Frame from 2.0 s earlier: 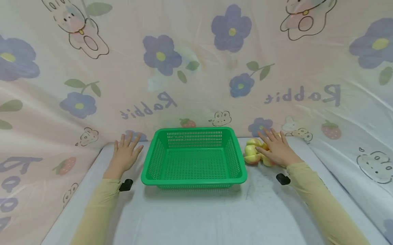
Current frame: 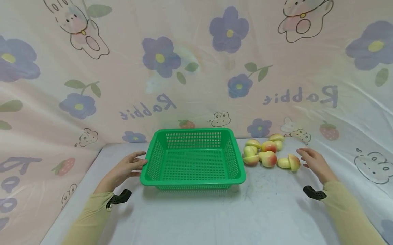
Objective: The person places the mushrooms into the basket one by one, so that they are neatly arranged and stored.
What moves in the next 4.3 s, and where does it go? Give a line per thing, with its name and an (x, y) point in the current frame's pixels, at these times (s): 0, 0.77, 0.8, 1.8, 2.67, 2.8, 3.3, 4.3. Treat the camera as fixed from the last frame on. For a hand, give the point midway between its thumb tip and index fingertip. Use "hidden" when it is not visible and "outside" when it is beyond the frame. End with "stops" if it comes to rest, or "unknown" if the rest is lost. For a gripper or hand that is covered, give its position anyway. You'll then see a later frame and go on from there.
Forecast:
yellow toy mushroom: (290, 163) (289, 164) (289, 164) (291, 160) (268, 137) (260, 135) (226, 133) (182, 150)
right hand: (302, 150) (294, 157) (293, 158) (297, 156) (273, 133) (265, 131) (229, 129) (183, 147)

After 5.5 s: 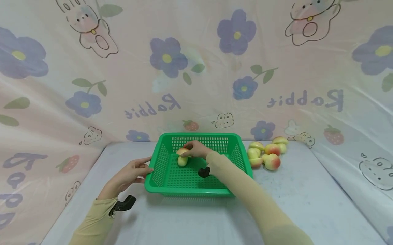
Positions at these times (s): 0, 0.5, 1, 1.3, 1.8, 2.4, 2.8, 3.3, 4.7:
right hand: (183, 152) (182, 152) (182, 152) (183, 151) (184, 149) (188, 146) (190, 144) (196, 138) (232, 127)

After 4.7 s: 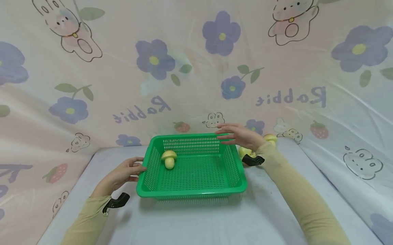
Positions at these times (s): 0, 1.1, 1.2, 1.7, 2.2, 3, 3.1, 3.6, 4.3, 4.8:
right hand: (222, 127) (267, 139) (270, 141) (282, 150) (278, 154) (269, 156) (268, 157) (266, 157) (268, 158) (269, 158)

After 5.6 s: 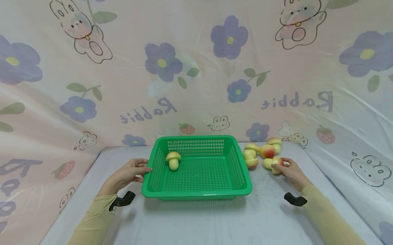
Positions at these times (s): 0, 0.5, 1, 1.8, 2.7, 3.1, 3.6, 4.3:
yellow toy mushroom with red-tinted cap: (274, 165) (276, 165) (274, 163) (267, 149) (241, 139) (230, 139) (216, 142) (199, 146)
left hand: (153, 167) (153, 167) (153, 167) (151, 159) (153, 156) stops
right hand: (280, 163) (281, 163) (278, 161) (271, 147) (245, 136) (233, 136) (220, 139) (201, 143)

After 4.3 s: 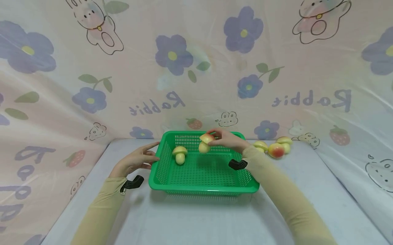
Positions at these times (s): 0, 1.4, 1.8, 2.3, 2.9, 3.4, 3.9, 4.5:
yellow toy mushroom with red-tinted cap: (206, 142) (197, 152) (198, 152) (198, 153) stops
right hand: (208, 140) (199, 150) (200, 150) (198, 151) (198, 149) (198, 149) (198, 148) (203, 139)

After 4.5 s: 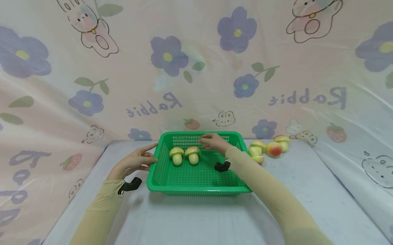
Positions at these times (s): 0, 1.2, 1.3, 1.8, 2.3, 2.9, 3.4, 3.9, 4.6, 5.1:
yellow toy mushroom with red-tinted cap: (257, 157) (257, 157) (257, 157) (257, 157) (257, 157) (257, 157) (257, 157) (256, 159) (263, 162) (265, 164)
right hand: (201, 139) (247, 123) (252, 125) (256, 138) (256, 141) (254, 144) (253, 149) (255, 151) (269, 158) (273, 163)

